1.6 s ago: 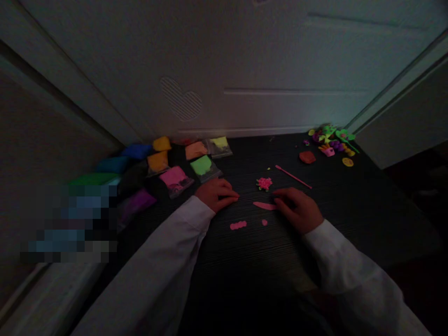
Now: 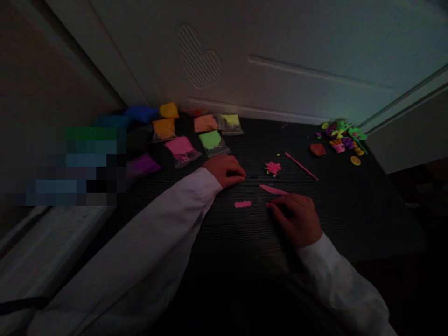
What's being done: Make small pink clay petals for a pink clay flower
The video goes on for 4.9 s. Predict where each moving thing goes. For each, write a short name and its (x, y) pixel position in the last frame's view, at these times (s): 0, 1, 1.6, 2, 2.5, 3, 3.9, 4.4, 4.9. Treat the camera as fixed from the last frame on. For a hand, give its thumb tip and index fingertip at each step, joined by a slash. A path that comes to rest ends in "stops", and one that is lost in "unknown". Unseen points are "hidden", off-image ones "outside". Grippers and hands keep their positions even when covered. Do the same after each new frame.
small pink clay disc: (268, 204) (268, 205) (269, 204) (268, 204) (269, 204) (259, 181) (258, 175) stops
left hand: (244, 179)/(246, 176) (244, 180)/(246, 176) (244, 180)/(246, 177) (245, 180)/(246, 177) (245, 180)/(247, 176) (244, 181)/(244, 175) (257, 182)/(256, 178) stops
right hand: (273, 208)/(272, 204) (274, 208)/(273, 204) (273, 206)/(272, 204) (273, 206)/(273, 203) (274, 206)/(273, 203) (264, 184)/(263, 181) (264, 177)/(261, 175) stops

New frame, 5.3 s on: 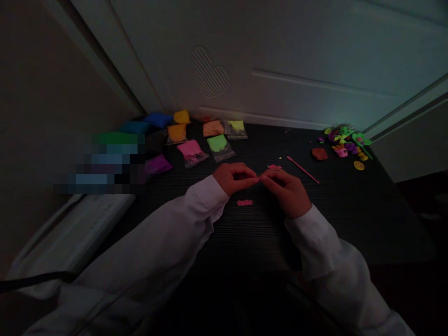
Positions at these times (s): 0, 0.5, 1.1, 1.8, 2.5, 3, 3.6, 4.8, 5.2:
small pink clay disc: (259, 178) (259, 179) (259, 179) (260, 198) (257, 201) stops
left hand: (258, 181)/(257, 181) (257, 181)/(257, 180) (259, 182)/(257, 180) (245, 201)/(250, 199) (247, 203)/(251, 199) (244, 202)/(246, 201) (244, 203)/(246, 201) (244, 204)/(248, 204) (245, 205)/(249, 204)
right hand: (264, 180)/(261, 181) (262, 181)/(261, 181) (263, 180)/(261, 180) (265, 198)/(265, 198) (261, 202)/(262, 203) (262, 202)/(262, 203) (260, 202)/(262, 204) (258, 201)/(258, 200) (258, 201)/(259, 200)

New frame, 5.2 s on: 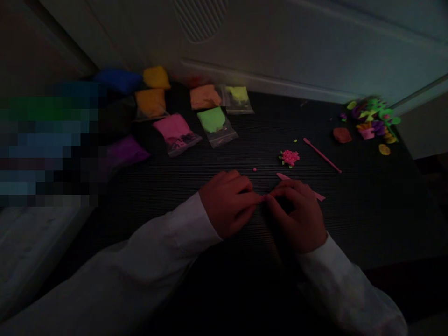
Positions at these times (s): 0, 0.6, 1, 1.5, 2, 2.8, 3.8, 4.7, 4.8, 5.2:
left hand: (256, 207)/(259, 203) (257, 208)/(262, 201) (256, 209)/(263, 201) (255, 206)/(264, 199) (250, 202)/(254, 199) (246, 200)/(252, 200) (253, 203)/(266, 200) (254, 205)/(265, 199) stops
right hand: (271, 200)/(270, 198) (271, 198)/(273, 195) (279, 206)/(269, 196) (279, 204)/(270, 199) (281, 204)/(269, 199) (284, 202)/(274, 200) (280, 218)/(272, 196) stops

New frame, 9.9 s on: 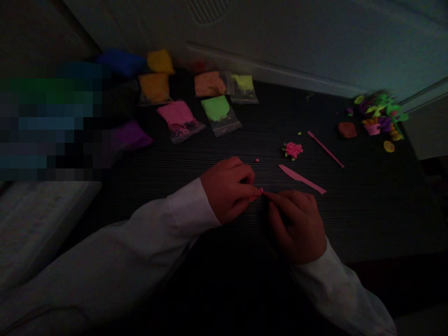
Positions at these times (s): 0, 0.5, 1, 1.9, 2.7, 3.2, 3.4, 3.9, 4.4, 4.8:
strip of overlapping pink clay petals: (260, 191) (260, 192) (259, 193) (259, 192) (258, 193) (257, 194) (257, 194) (256, 194) (253, 196) (252, 197)
left hand: (254, 198)/(260, 195) (254, 198)/(257, 196) (254, 198)/(257, 196) (253, 198)/(256, 197) (249, 198)/(255, 198) (249, 201)/(254, 201) (248, 200)/(255, 200) (249, 202)/(256, 200) (248, 196)/(246, 199) (248, 194)/(246, 197)
right hand: (273, 209)/(266, 194) (272, 210)/(264, 194) (274, 209)/(267, 192) (271, 211)/(262, 194) (270, 214)/(262, 195) (269, 212)/(261, 196) (268, 213)/(260, 197) (268, 212)/(261, 195) (267, 213)/(259, 197) (266, 215)/(257, 198)

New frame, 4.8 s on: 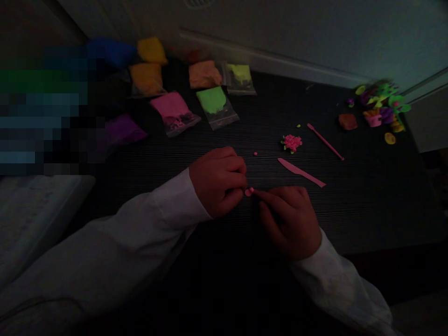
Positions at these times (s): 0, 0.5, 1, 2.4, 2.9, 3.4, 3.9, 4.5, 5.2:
strip of overlapping pink clay petals: (249, 191) (249, 191) (259, 190) (269, 198) (270, 197) (270, 197) (272, 195) stops
left hand: (245, 188)/(244, 191) (244, 189)/(246, 184) (246, 178)/(253, 178) (261, 200)/(271, 196) stops
right hand: (264, 209)/(254, 192) (259, 200)/(256, 188) (269, 199)/(262, 188) (270, 205)/(273, 199) (271, 205)/(271, 199) (273, 205)/(274, 200) (274, 203)/(273, 198) stops

